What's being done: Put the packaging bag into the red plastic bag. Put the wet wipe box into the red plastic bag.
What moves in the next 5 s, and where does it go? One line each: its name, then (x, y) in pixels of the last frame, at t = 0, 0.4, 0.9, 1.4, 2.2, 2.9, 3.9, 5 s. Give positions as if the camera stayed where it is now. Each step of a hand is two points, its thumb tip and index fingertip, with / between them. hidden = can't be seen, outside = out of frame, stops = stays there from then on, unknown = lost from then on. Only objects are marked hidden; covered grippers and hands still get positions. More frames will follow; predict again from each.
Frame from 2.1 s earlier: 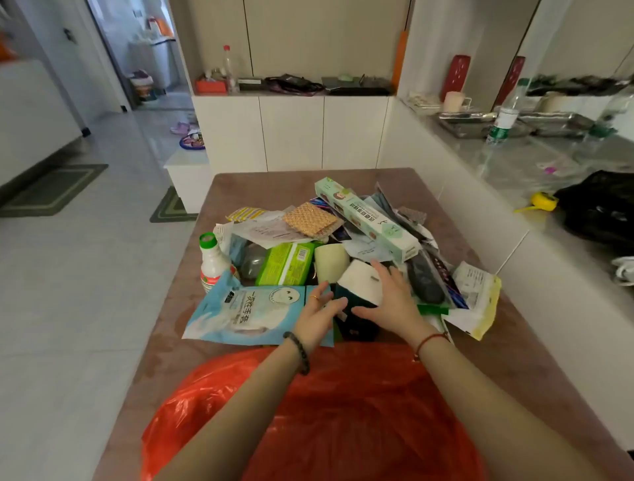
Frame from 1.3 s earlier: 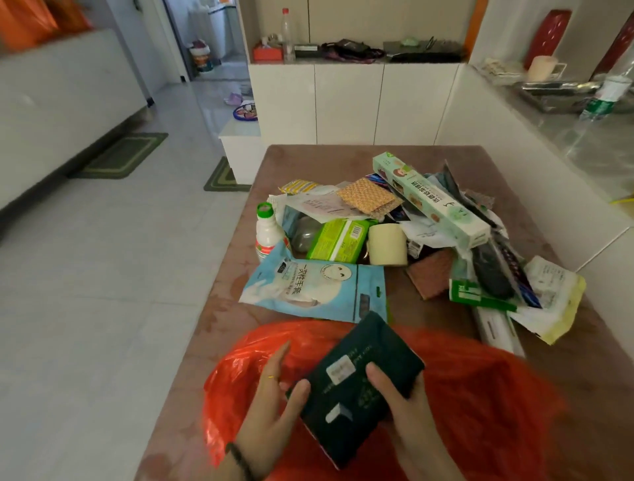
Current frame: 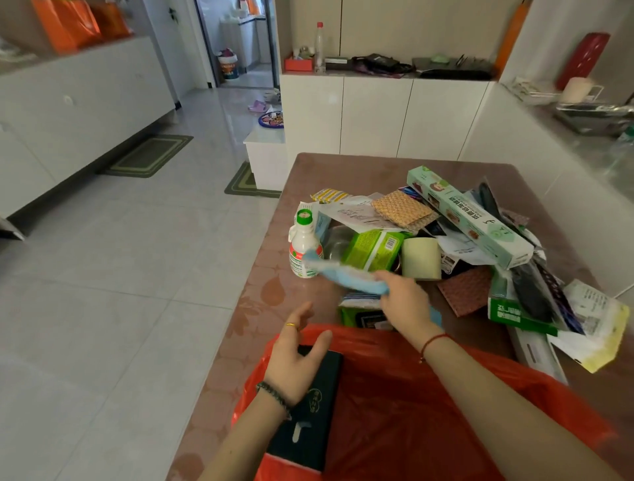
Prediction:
light blue packaging bag: (359, 280) (438, 352) (405, 458) (381, 433) (374, 451) stops
blue striped sponge: (359, 300) (359, 300) (359, 300) (359, 300) (319, 308) (390, 370) (423, 388) (423, 388)
green wet wipes pack with black lid: (367, 317) (367, 317) (367, 317) (367, 317) (398, 305) (471, 253) (484, 407) (484, 407)
lime green wipes pack with white seam: (373, 250) (373, 250) (373, 250) (373, 250) (373, 250) (373, 250) (373, 250) (434, 296)
left hand: (329, 332)/(315, 299) (372, 341)/(373, 325) (340, 364)/(346, 336) (362, 459)/(362, 456) (332, 304)/(325, 301) (393, 368)/(388, 352) (398, 314)/(403, 307) (351, 321)/(351, 303)
right hand: (387, 289)/(372, 268) (455, 358)/(452, 349) (429, 467)/(421, 465) (400, 415)/(400, 422) (390, 297)/(387, 285) (441, 254)/(485, 234) (432, 303)/(440, 285) (453, 298)/(435, 286)

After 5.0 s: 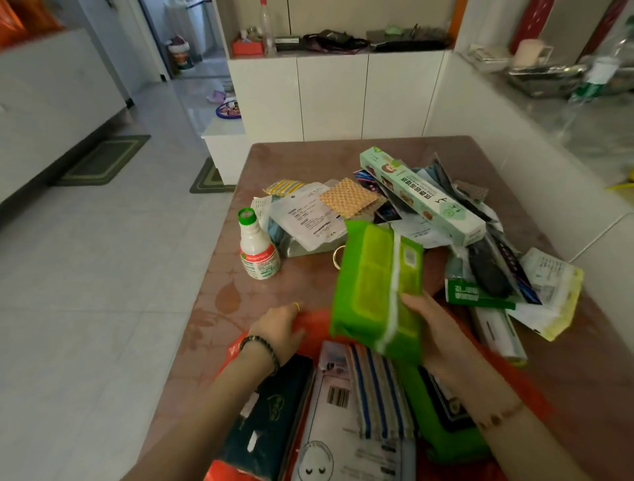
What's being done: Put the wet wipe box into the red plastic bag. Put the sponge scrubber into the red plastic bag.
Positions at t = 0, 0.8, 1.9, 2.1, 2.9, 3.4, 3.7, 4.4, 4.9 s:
lime green wipes pack with white seam: (379, 290) (334, 370) stops
golden sponge scrubbers: (350, 197) (350, 197) (333, 249) (328, 272) (297, 353) hidden hidden hidden (334, 401)
pink sponge scrubber: (425, 270) (425, 270) (425, 270) (426, 266) (424, 306) (394, 429) (358, 460) (335, 430) (335, 430)
red plastic bag: (367, 402) (353, 385) (355, 383) (355, 383) (355, 383) (355, 383) (368, 392) (357, 390) (352, 378)
left hand: (303, 323)/(305, 303) (321, 317)/(319, 297) (339, 227)/(329, 232) (331, 250)/(330, 254) (295, 338)/(294, 329) outside/(338, 439) outside outside/(246, 469) (365, 335)/(378, 332)
right hand: (394, 292)/(383, 278) (380, 296)/(377, 279) (413, 259)/(408, 245) (412, 293)/(418, 278) (445, 263)/(435, 256) (387, 414)/(427, 371) (360, 444)/(398, 443) outside (511, 316)/(518, 297)

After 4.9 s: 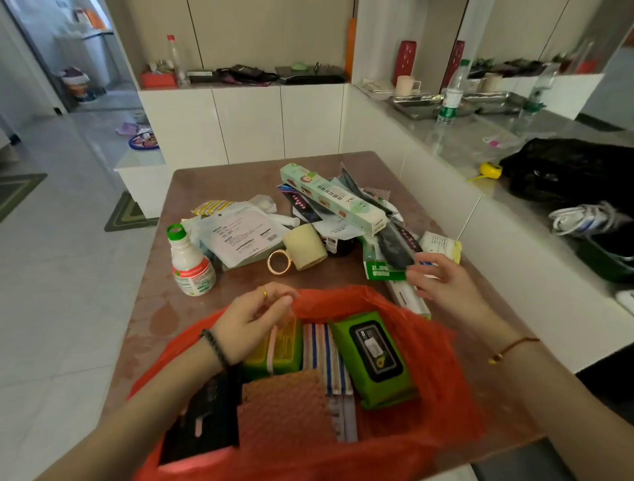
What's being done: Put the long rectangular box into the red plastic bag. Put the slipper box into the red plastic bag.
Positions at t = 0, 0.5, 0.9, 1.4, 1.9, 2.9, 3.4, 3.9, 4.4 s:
long pale green box: (333, 198) (327, 194) (355, 164) (316, 351) (335, 367) (304, 333) stops
white printed flat pouch: (337, 227) (337, 227) (337, 227) (337, 227) (337, 227) (349, 208) (353, 243) (346, 242) (370, 253)
packaged grey eye mask: (302, 203) (302, 203) (302, 203) (302, 203) (302, 203) (302, 203) (312, 200) (331, 166) (325, 232)
red plastic bag: (307, 387) (307, 387) (307, 370) (306, 389) (308, 385) (300, 297) stops
left hand: (292, 300)/(304, 300) (332, 259)/(331, 250) (286, 312)/(287, 276) (225, 286)/(232, 281) (235, 299)/(241, 290) (316, 219)/(319, 233) (337, 254)/(332, 247) (327, 242)/(330, 237) (334, 229)/(331, 229)
right hand: (403, 273)/(406, 259) (353, 225)/(362, 199) (367, 233)/(377, 209) (342, 414)/(346, 374) (330, 427)/(360, 361) (357, 225)/(345, 226) (336, 196)/(345, 188) (344, 170)/(342, 170) (356, 201)/(354, 199)

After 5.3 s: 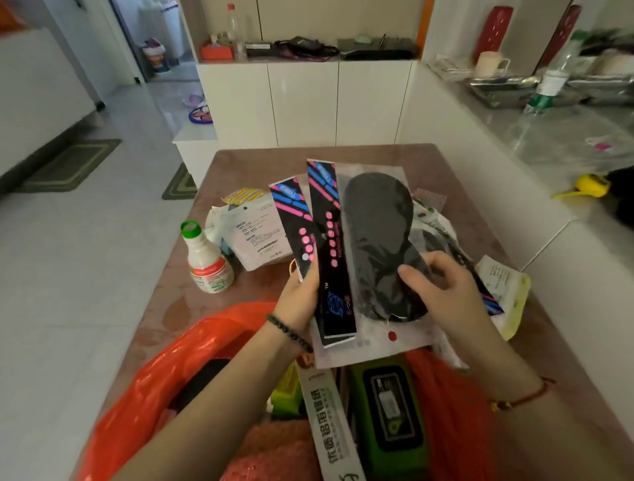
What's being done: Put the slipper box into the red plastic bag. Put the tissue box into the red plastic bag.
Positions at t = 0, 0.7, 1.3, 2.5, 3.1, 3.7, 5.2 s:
white printed flat pouch: (371, 345) outside outside (312, 404) stops
packaged grey eye mask: (297, 228) (239, 435) hidden hidden hidden hidden hidden
packaged grey eye mask: (367, 248) (326, 437) (266, 422) (269, 413) stops
packaged grey eye mask: (471, 278) (471, 278) (471, 278) (397, 221) (341, 245) (327, 250) (253, 415)
green and white disposable glove pack: (420, 298) (420, 298) (420, 298) (420, 298) (421, 270) (399, 287) (372, 437)
red plastic bag: (292, 402) (311, 433) (305, 427) (290, 388) (290, 388) (290, 388) (316, 412)
left hand: (325, 244)/(340, 246) (202, 350)/(197, 315) (199, 365)/(196, 364) (402, 222)/(418, 237) (325, 252)/(323, 239) (331, 257)/(359, 250) (343, 356)/(313, 308)
right hand: (398, 267)/(403, 277) outside/(324, 422) (274, 426)/(295, 412) (409, 265)/(404, 248) (427, 267)/(445, 270) (426, 270)/(432, 249) (533, 395)/(501, 386)

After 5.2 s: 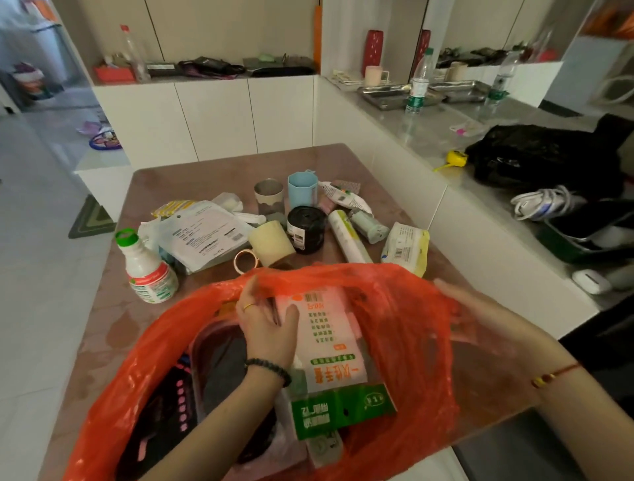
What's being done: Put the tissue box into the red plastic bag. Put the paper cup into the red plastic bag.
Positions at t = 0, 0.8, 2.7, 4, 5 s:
green and white disposable glove pack: (329, 357) hidden (333, 336) stops
white and yellow packet: (405, 249) (403, 254) (224, 387) (220, 391) (220, 391)
cream cup with ring handle: (270, 243) (270, 243) (270, 243) (225, 250) (194, 322)
red plastic bag: (282, 372) (296, 308) (296, 308) (268, 372) (305, 346)
left hand: (295, 306)/(263, 272) (388, 228)/(391, 229) (145, 421)/(153, 396) (190, 264)/(197, 256) (165, 233)/(177, 245)
right hand: (427, 287)/(411, 293) (389, 252)/(424, 252) (202, 379)/(205, 347) (229, 267)/(244, 237) (230, 228)/(224, 208)

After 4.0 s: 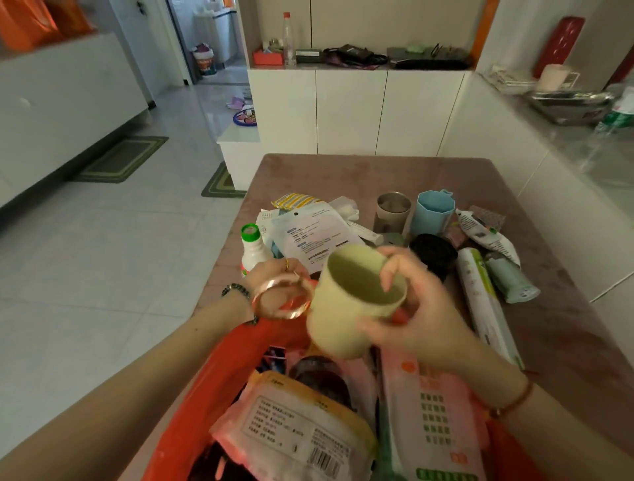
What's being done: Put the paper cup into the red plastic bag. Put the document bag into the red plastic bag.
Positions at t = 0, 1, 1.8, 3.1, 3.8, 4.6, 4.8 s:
cream cup with ring handle: (354, 300) (292, 350) stops
white printed flat pouch: (315, 236) (315, 236) (315, 165) (139, 216) (204, 394) outside (449, 458)
white and blue packet: (267, 223) (267, 223) (267, 223) (287, 176) outside outside outside
red plastic bag: (342, 407) (383, 383) (383, 383) (383, 383) (383, 383) (380, 390) (382, 382)
left hand: (302, 284)/(310, 276) (289, 250)/(297, 267) (289, 195)/(308, 215) (161, 238)/(153, 212) (194, 470)/(230, 348) outside/(382, 429) (434, 437)/(434, 400)
right hand: (358, 331)/(383, 296) (357, 264)/(357, 240) (351, 189)/(340, 175) (310, 172)/(315, 162) (382, 448)/(369, 378) (523, 349)/(508, 350) (572, 322)/(568, 350)

